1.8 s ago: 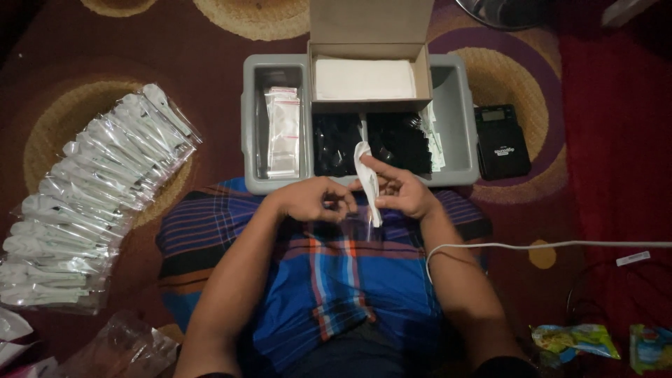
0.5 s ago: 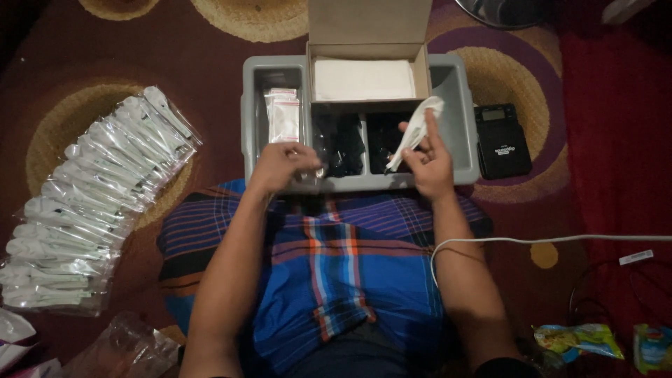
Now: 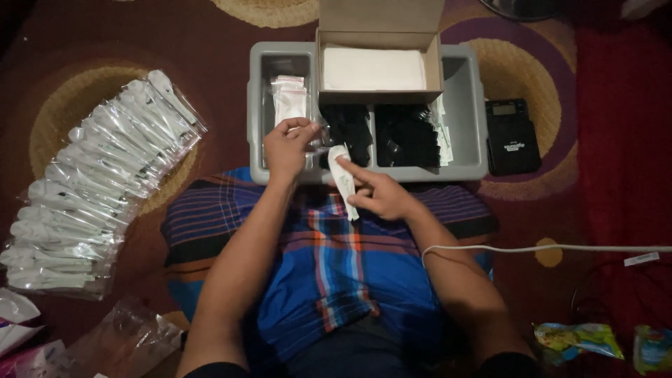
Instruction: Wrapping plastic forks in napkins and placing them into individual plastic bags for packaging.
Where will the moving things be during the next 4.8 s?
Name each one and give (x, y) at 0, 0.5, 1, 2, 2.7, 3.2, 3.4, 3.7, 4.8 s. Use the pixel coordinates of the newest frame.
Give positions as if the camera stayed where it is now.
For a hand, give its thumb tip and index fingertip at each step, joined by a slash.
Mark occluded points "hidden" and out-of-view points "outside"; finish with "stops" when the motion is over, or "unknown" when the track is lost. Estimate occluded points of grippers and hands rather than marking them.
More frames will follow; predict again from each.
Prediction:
napkin-wrapped cutlery bundle: (343, 181) (340, 183) (342, 181) (346, 176) (350, 173) (351, 169) (350, 167) (351, 165) (350, 159)
clear plastic bag: (317, 149) (323, 137) (328, 136) (332, 137) (334, 144) (331, 133) (331, 131) (333, 132) (341, 137)
left hand: (317, 125)/(308, 122) (330, 129)/(320, 126) (331, 131)/(322, 126) (336, 136)/(332, 128) (333, 141)/(330, 126) (335, 142)/(331, 126) (335, 143)/(329, 126) (335, 145)/(329, 127) (352, 166)/(340, 138)
right hand: (351, 199)/(342, 160) (346, 198)/(335, 160) (349, 198)/(337, 159) (354, 193)/(346, 154) (355, 192)/(348, 158) (360, 188)/(359, 171) (360, 186)/(354, 170) (362, 183)/(356, 167) (358, 181)/(376, 151)

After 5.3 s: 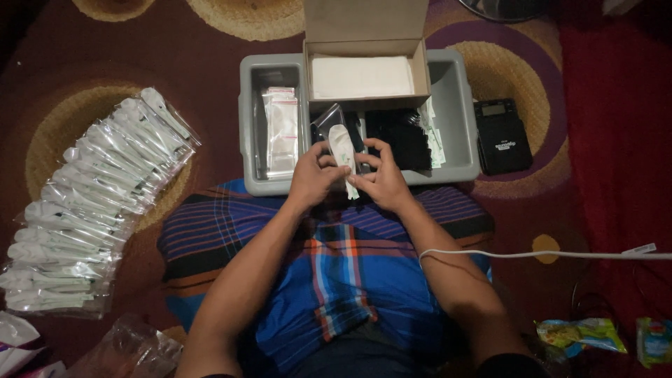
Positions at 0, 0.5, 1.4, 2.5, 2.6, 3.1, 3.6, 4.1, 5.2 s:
napkin-wrapped cutlery bundle: (343, 158) (327, 143) (330, 136) (323, 129) (323, 128) (328, 125) (330, 126) (329, 127) (320, 121)
clear plastic bag: (336, 141) (310, 124) (327, 134) (320, 127) (320, 127) (326, 127) (330, 129) (329, 133) (324, 133)
left hand: (350, 171)/(336, 145) (334, 155)/(315, 134) (342, 162)/(330, 141) (342, 160)/(326, 142) (342, 161)/(327, 142) (345, 165)/(331, 144) (348, 169)/(334, 145) (342, 155)/(337, 150) (337, 156)/(329, 150)
right hand: (353, 178)/(368, 142) (347, 182)/(344, 183) (350, 178)/(349, 181) (351, 177)/(353, 151) (352, 175)/(354, 150) (352, 173)/(353, 151) (353, 172)/(353, 151) (351, 174)/(350, 159) (357, 176)/(361, 155)

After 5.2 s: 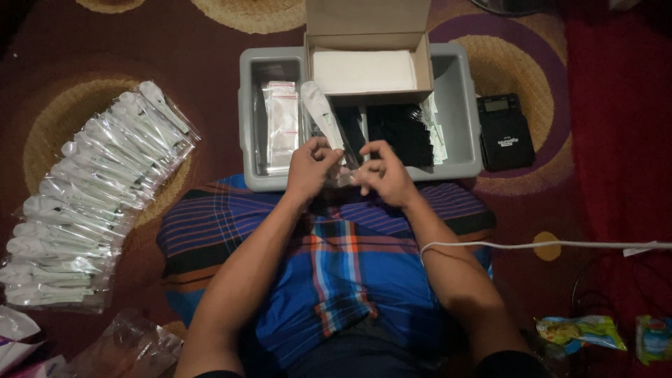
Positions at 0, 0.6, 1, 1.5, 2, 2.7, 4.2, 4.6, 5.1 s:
napkin-wrapped cutlery bundle: (323, 118) (378, 159) (381, 158) (387, 161) (296, 113) (56, 196) hidden hidden hidden
clear plastic bag: (328, 130) (374, 167) (377, 164) (383, 165) (294, 118) (61, 198) hidden hidden hidden
left hand: (340, 153)/(332, 147) (365, 198)/(361, 188) (360, 190)/(358, 177) (360, 191)/(358, 178) (273, 155)/(270, 140) (83, 209)/(76, 210) (299, 155)/(300, 148) (285, 149)/(283, 143) (285, 147)/(283, 138)
right hand: (360, 174)/(364, 152) (402, 130)/(395, 130) (410, 128)/(408, 129) (412, 128)/(412, 130) (427, 120)/(430, 114) (343, 290)/(326, 275) (392, 141)/(392, 135) (367, 152)/(364, 147) (368, 151)/(365, 148)

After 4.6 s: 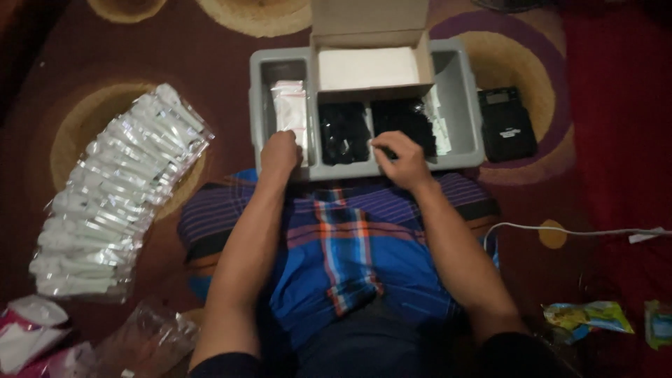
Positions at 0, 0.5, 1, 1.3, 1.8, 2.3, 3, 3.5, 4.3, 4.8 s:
white paper napkin: (368, 68) (368, 68) (368, 68) (370, 67) (358, 45) (384, 121) (379, 162) (373, 156) (315, 127) (345, 150)
left hand: (294, 149)/(293, 143) (294, 147)/(292, 138) (294, 152)/(293, 146) (294, 141)/(295, 140) (299, 143)/(295, 143) (354, 171)/(329, 101) (363, 184)/(368, 167) (364, 177)/(364, 159) (309, 137)/(301, 120) (340, 167)/(339, 145)
right hand: (376, 150)/(373, 145) (376, 149)/(373, 146) (344, 76)/(345, 69) (327, 86)/(332, 82) (346, 51)/(343, 50) (412, 118)/(408, 115) (416, 122)/(411, 124) (396, 116)/(394, 120) (367, 146)/(374, 138) (382, 129)/(353, 134)

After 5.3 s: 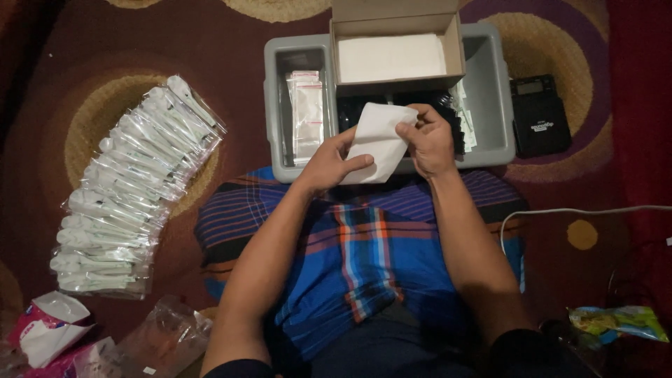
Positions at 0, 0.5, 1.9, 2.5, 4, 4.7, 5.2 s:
white paper napkin: (378, 142) (379, 140) (363, 136) (367, 136) (374, 148) (465, 143) (464, 136)
white paper napkin: hidden hidden hidden hidden (358, 143) (385, 65) (407, 59)
left hand: (370, 163)/(368, 126) (368, 151)/(367, 135) (352, 130)/(346, 128) (365, 152)/(357, 143) (354, 129)/(353, 137) (422, 22)/(420, 20) (422, 39)/(423, 27)
right hand: (394, 128)/(405, 109) (391, 128)/(403, 112) (406, 117)/(410, 115) (390, 131)/(394, 116) (383, 134)/(384, 130) (475, 125)/(481, 116) (470, 118)/(476, 108)

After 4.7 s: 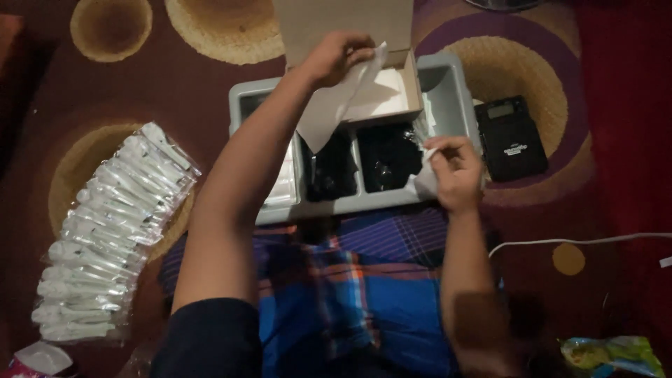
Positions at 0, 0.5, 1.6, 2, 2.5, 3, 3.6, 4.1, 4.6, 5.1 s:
white paper napkin: (425, 176) (424, 169) (344, 197) (358, 199) (300, 182) (284, 174) (293, 157) (287, 152) (275, 152) (289, 162)
white paper napkin: (338, 102) (365, 91) (349, 91) stops
black plastic fork: hidden hidden hidden hidden hidden hidden (373, 158) (331, 132) (299, 154) (299, 153)
left hand: (372, 54)/(373, 51) (382, 67)/(382, 55) (349, 216)/(337, 217) (354, 230)/(348, 231) (298, 176)/(296, 182) (286, 172)/(282, 171) (304, 166)/(298, 166) (291, 156)/(287, 150) (292, 159)/(282, 155) (296, 157)/(283, 154)
right hand: (434, 157)/(437, 148) (429, 150)/(433, 140) (355, 173)/(354, 168) (360, 161)/(364, 154) (373, 151)/(378, 143) (353, 167)/(361, 163) (379, 173)/(385, 172) (371, 169)/(372, 171) (336, 186)/(338, 187) (334, 189)/(334, 191)

